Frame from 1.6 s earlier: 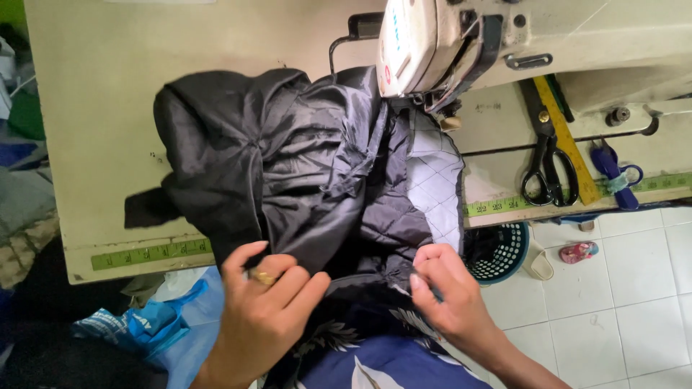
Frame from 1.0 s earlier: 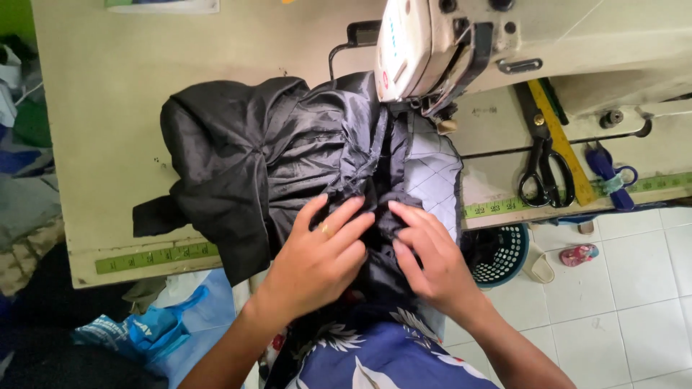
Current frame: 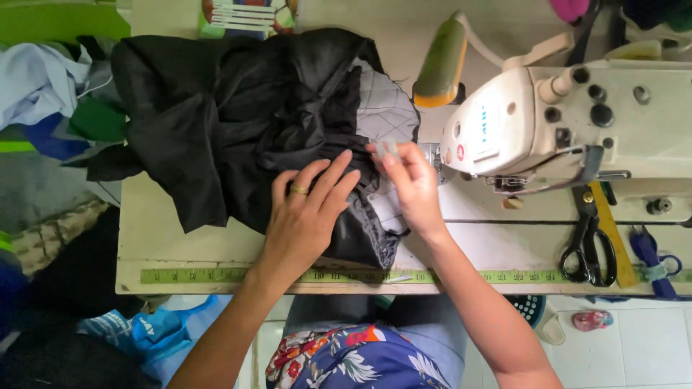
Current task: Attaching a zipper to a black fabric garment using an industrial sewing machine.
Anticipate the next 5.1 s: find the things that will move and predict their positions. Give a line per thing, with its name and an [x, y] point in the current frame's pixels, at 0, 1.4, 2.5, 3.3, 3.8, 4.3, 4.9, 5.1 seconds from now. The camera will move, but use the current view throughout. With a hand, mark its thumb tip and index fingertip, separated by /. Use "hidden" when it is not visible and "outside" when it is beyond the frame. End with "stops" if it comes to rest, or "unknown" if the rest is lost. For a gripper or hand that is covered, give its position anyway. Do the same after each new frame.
black garment with quilted lining: [265, 135] [249, 176] [260, 198] [269, 201] [267, 203] [264, 207] stops
razor blade: [386, 149] [365, 267] [356, 295] [373, 295] [353, 297] [343, 310] [358, 307] [348, 317]
left hand: [341, 197]/[357, 171] [315, 280]/[307, 296] [326, 317]/[329, 319] [307, 319]/[305, 328] [301, 336]/[298, 343] [322, 329]/[324, 329] [318, 332]/[317, 340] [319, 335]/[320, 339]
right hand: [384, 155]/[378, 157] [361, 273]/[366, 278] [358, 304]/[361, 310] [369, 299]/[376, 308] [352, 304]/[357, 310] [350, 317]/[363, 324] [364, 317]/[374, 324] [350, 325]/[361, 328]

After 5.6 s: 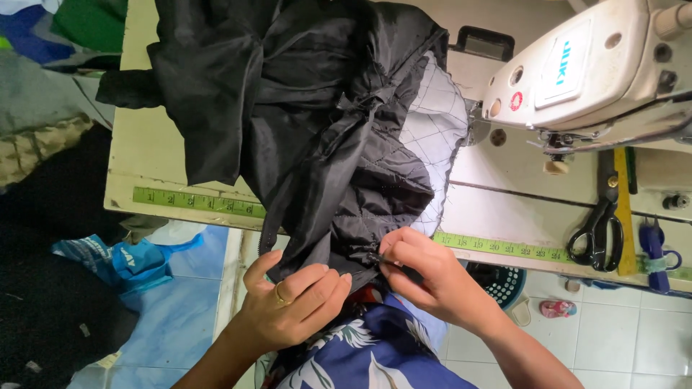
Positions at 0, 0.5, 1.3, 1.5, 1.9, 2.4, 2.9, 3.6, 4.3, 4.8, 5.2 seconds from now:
black garment with quilted lining: [306, 130] [304, 132] [303, 134] [306, 134] [313, 131] [329, 130] [264, 174] [266, 164] [270, 158] stops
razor blade: [384, 259] [381, 258] [381, 265] [396, 250] [438, 211] [433, 310] [475, 205] [457, 182] [461, 171] [458, 173] [453, 167]
left hand: [348, 276]/[342, 286] [350, 286]/[346, 289] [346, 284]/[345, 288] [329, 273]/[326, 284] [381, 290]/[374, 286] [435, 267]/[443, 249] [411, 174]/[409, 155] [439, 176]/[429, 173] [441, 165]/[430, 174] [433, 149]/[425, 163] [431, 149]/[421, 163]
right hand: [384, 265]/[396, 272] [384, 267]/[392, 271] [386, 271]/[392, 278] [399, 258]/[402, 262] [441, 218]/[440, 229] [429, 313]/[415, 303] [472, 206]/[473, 212] [454, 185]/[447, 190] [463, 176]/[454, 187] [455, 174]/[452, 191] [448, 169]/[449, 183]

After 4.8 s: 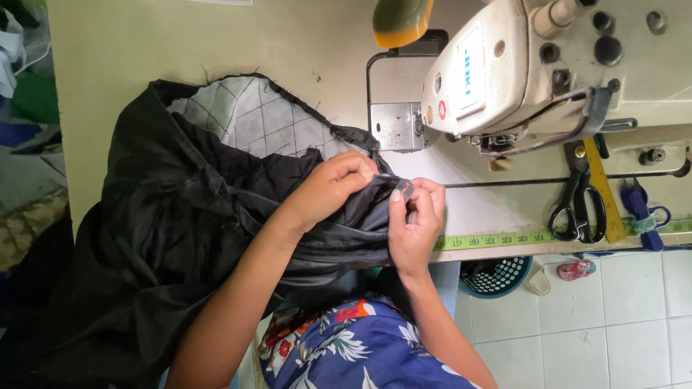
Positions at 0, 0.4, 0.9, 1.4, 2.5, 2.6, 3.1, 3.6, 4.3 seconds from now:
black garment with quilted lining: [205, 216] [205, 217] [208, 218] [207, 219] [207, 222] [209, 221] [207, 227] [204, 234] [210, 242]
razor blade: [403, 189] [397, 184] [394, 185] [418, 208] [392, 209] [391, 210] [407, 203] [404, 219] [390, 219]
left hand: [372, 171]/[368, 186] [368, 173]/[362, 188] [358, 177]/[350, 192] [367, 188]/[379, 176] [360, 199]/[361, 204] [348, 196]/[354, 201] [374, 219]/[370, 226] [355, 234]/[362, 236] [360, 219]/[353, 218]
right hand: [400, 191]/[402, 207] [391, 188]/[396, 201] [389, 190]/[395, 201] [410, 212]/[416, 230] [389, 208]/[393, 217] [389, 210]/[393, 219] [399, 210]/[404, 224] [393, 227]/[404, 238] [384, 228]/[398, 243]

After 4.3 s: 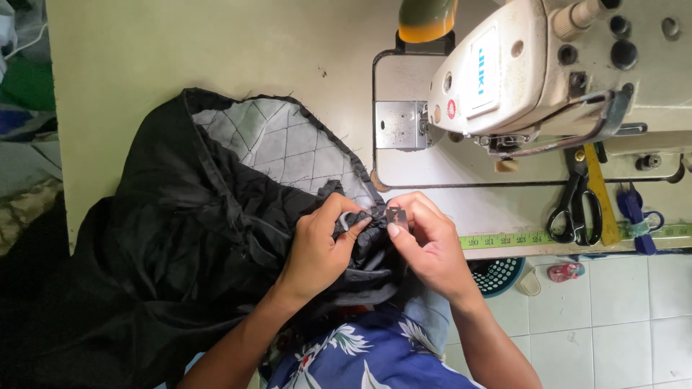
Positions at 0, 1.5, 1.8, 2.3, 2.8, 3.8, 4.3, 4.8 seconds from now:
razor blade: [396, 217] [396, 229] [396, 229] [395, 230] [397, 234] [418, 235] [420, 233] [421, 243]
left hand: [366, 216]/[359, 216] [349, 234]/[373, 222] [348, 233]/[374, 225] [351, 233]/[377, 226] [363, 229]/[376, 230] [383, 246]/[381, 243] [381, 251]/[379, 248] [382, 237]/[381, 239]
right hand: [390, 226]/[404, 241] [389, 237]/[401, 249] [389, 235]/[401, 249] [388, 236]/[400, 250] [390, 238]/[402, 252] [411, 241]/[409, 249] [413, 240]/[404, 237] [410, 248]/[423, 266]

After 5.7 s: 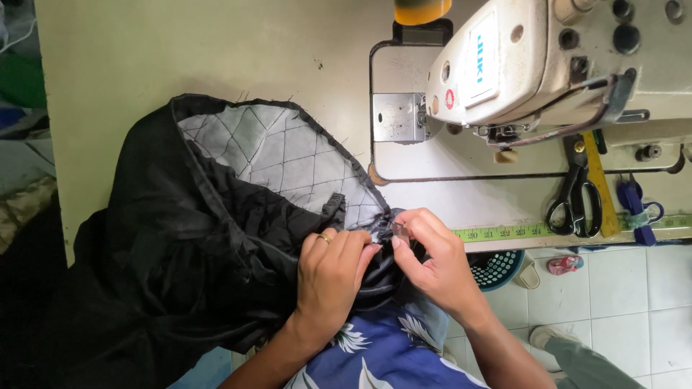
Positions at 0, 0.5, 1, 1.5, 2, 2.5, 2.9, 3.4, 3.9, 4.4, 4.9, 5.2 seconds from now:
black garment with quilted lining: [222, 238] [234, 234] [234, 234] [248, 233] [254, 234] [299, 237] [281, 240] [272, 232] stops
razor blade: [401, 231] [416, 228] [429, 223] [378, 252] [414, 249] [448, 247] [395, 197] [381, 190] [374, 188] [371, 190] [375, 191] [381, 192]
black fabric strip: hidden hidden hidden hidden hidden hidden [402, 181] [390, 172] [389, 170] stops
left hand: [377, 247]/[365, 244] [374, 232]/[374, 231] [371, 220]/[362, 223] [344, 186]/[368, 193] [418, 195]/[397, 174] [385, 171]/[378, 169] [362, 177]/[360, 176] [358, 174]/[358, 176] [358, 176]/[356, 178] [356, 175]/[355, 178] [349, 172]/[353, 177] [346, 168]/[349, 173]
right hand: [397, 237]/[403, 245] [414, 233]/[415, 244] [421, 222]/[417, 228] [373, 256]/[362, 257] [352, 257]/[344, 239] [440, 248]/[441, 254] [391, 198]/[384, 208] [377, 194]/[381, 209] [371, 194]/[375, 205] [366, 195]/[373, 209] [369, 196]/[376, 208] [376, 197]/[383, 211]

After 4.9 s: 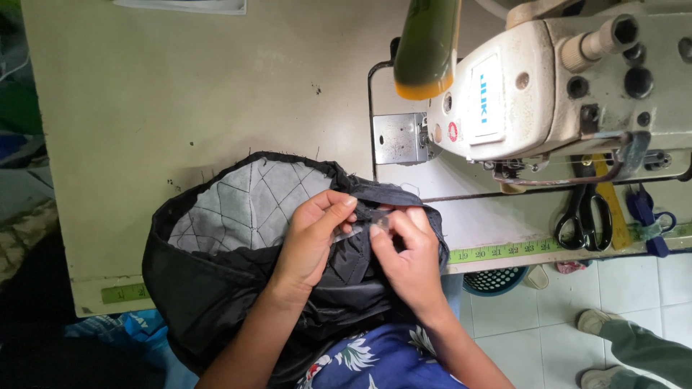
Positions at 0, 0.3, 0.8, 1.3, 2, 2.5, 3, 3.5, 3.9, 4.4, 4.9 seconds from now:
black garment with quilted lining: [272, 265] [274, 266] [278, 268] [277, 268] [272, 278] [297, 290] [307, 288] [306, 294] [298, 280] stops
razor blade: [381, 221] [386, 224] [387, 226] [385, 229] [512, 221] [503, 194] stops
black fabric strip: [389, 194] [390, 197] [397, 212] [396, 216] hidden hidden [500, 213] [500, 240] [487, 250] [356, 307] [555, 327]
left hand: [353, 202]/[358, 206] [350, 199]/[353, 203] [352, 210]/[352, 214] [360, 215]/[357, 221] [352, 194]/[356, 170] [419, 202]/[412, 210] [420, 202]/[415, 213] [410, 222]/[412, 193] [331, 241]/[326, 237] [345, 218]/[335, 205] [353, 220]/[338, 210]
right hand: [375, 228]/[383, 238] [381, 229]/[389, 242] [383, 232]/[389, 245] [376, 226]/[381, 239] [506, 235]/[503, 234] [442, 224]/[461, 191] [515, 213]/[496, 222] [514, 239]/[504, 228] [497, 256]/[497, 242] [366, 325]/[350, 299] [547, 335]/[549, 331]

